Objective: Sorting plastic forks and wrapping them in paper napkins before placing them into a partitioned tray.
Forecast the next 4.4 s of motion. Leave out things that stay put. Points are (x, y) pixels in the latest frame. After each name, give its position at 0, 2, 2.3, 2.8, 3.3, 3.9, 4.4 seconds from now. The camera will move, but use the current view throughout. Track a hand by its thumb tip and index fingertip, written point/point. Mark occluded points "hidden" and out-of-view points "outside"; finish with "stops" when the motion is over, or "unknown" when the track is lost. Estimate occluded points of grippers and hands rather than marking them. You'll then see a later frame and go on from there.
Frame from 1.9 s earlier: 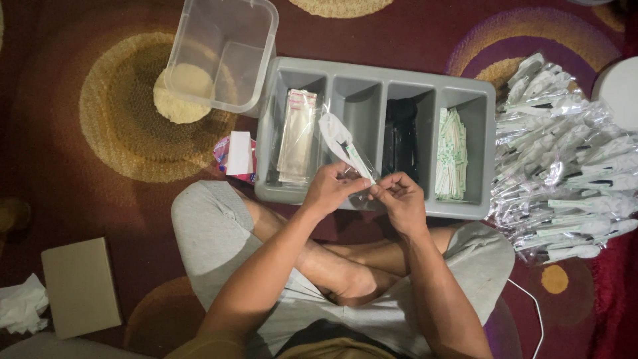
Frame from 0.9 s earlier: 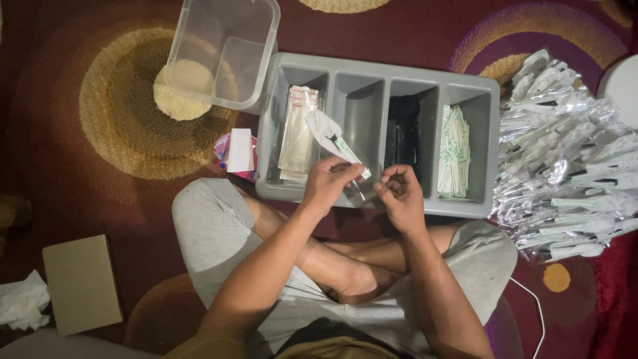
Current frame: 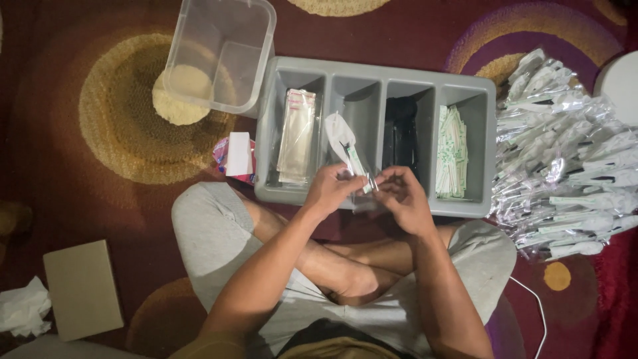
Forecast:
cutlery set in clear plastic sleeve: (350, 155) (622, 243) (592, 232) stops
left hand: (371, 180)/(358, 188) outside (492, 335)/(506, 313) (275, 159)/(271, 150) (280, 136)/(278, 133) (270, 140)/(274, 138) (281, 150)/(278, 146)
right hand: (375, 194)/(383, 174) (608, 205)/(635, 214) (602, 216)/(623, 220) (491, 216)/(497, 198) (390, 190)/(390, 183) (387, 190)/(386, 185) (380, 194)/(379, 187)

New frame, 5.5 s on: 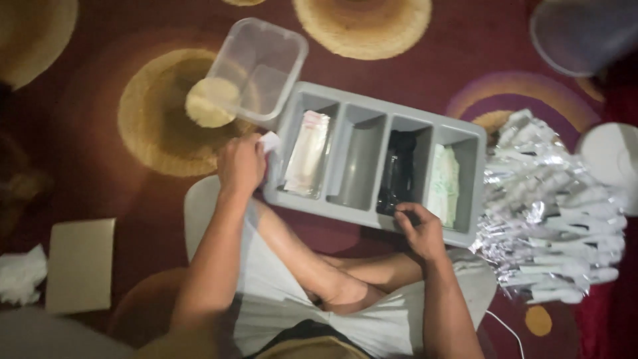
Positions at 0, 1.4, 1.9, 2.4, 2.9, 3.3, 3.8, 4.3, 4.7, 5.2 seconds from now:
white paper napkin: (263, 147) (430, 224) (480, 217) (492, 220) (477, 208) (457, 203) (443, 210) (443, 213) (446, 211) (441, 212)
black plastic fork: hidden hidden hidden hidden (447, 189) (447, 206) (440, 213) (441, 213) (440, 212) (433, 214)
left hand: (261, 149)/(263, 146) (389, 173)/(388, 172) (380, 183)/(385, 184) (390, 190)/(384, 186) (436, 197)/(442, 184) (451, 217)/(450, 210) (440, 228)/(425, 212) (431, 229)/(418, 223) (427, 232)/(415, 226) (420, 231)/(411, 229)
right hand: (398, 216)/(398, 210) (437, 221)/(443, 213) (499, 225)/(505, 207) (507, 227)/(508, 211) (502, 215)/(488, 199) (457, 207)/(463, 197) (449, 205)/(456, 198) (444, 203)/(456, 198) (444, 201)/(458, 198) (460, 201)/(462, 195)

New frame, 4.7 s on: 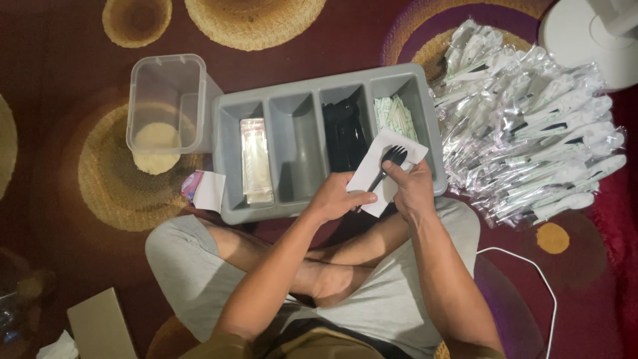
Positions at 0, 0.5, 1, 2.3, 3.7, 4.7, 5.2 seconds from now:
white paper napkin: (386, 172) (386, 174) (383, 176) (381, 157) (371, 161) (369, 163) (375, 161)
black plastic fork: (382, 175) (380, 179) (378, 180) (375, 174) (367, 177) (364, 176) (374, 166)
left hand: (375, 200)/(364, 198) (372, 200)/(363, 202) (373, 199)/(365, 199) (368, 164)/(356, 153) (362, 151)/(367, 138) (365, 146)/(368, 137) (355, 179)/(353, 168)
right hand: (381, 163)/(395, 153) (403, 154)/(403, 148) (400, 160)/(398, 145) (372, 173)/(381, 162) (364, 176)/(398, 136) (362, 181)/(369, 160) (375, 171)/(386, 143)

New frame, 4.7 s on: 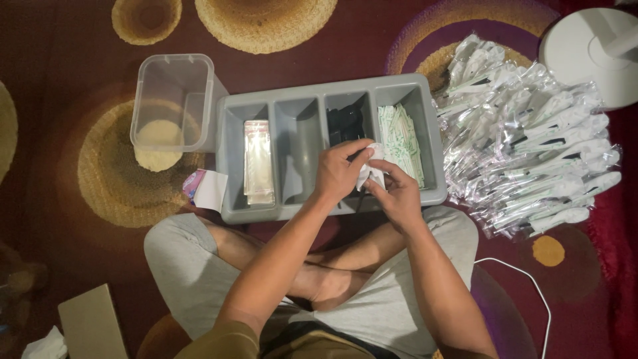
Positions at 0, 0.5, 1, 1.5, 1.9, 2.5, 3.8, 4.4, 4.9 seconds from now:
white paper napkin: (373, 168) (378, 166) (389, 159) (391, 159) (395, 159) (397, 149) (390, 150) (393, 147) (400, 143)
black plastic fork: (368, 181) (377, 171) (386, 164) (388, 162) (392, 160) (394, 153) (388, 153) (390, 152) (397, 147)
left hand: (370, 151)/(373, 142) (358, 183)/(357, 173) (362, 190)/(364, 191) (370, 186)/(363, 181) (368, 186)/(369, 184) (379, 190)/(382, 180) (361, 173)/(363, 168) (359, 176)/(368, 173) (367, 177)/(373, 186)
right hand: (366, 185)/(373, 165) (378, 176)/(390, 149) (381, 171)/(396, 144) (381, 173)/(399, 143) (382, 171)/(405, 142) (383, 160)/(409, 135) (378, 166)/(402, 136) (378, 163)/(406, 131) (388, 160)/(421, 129)

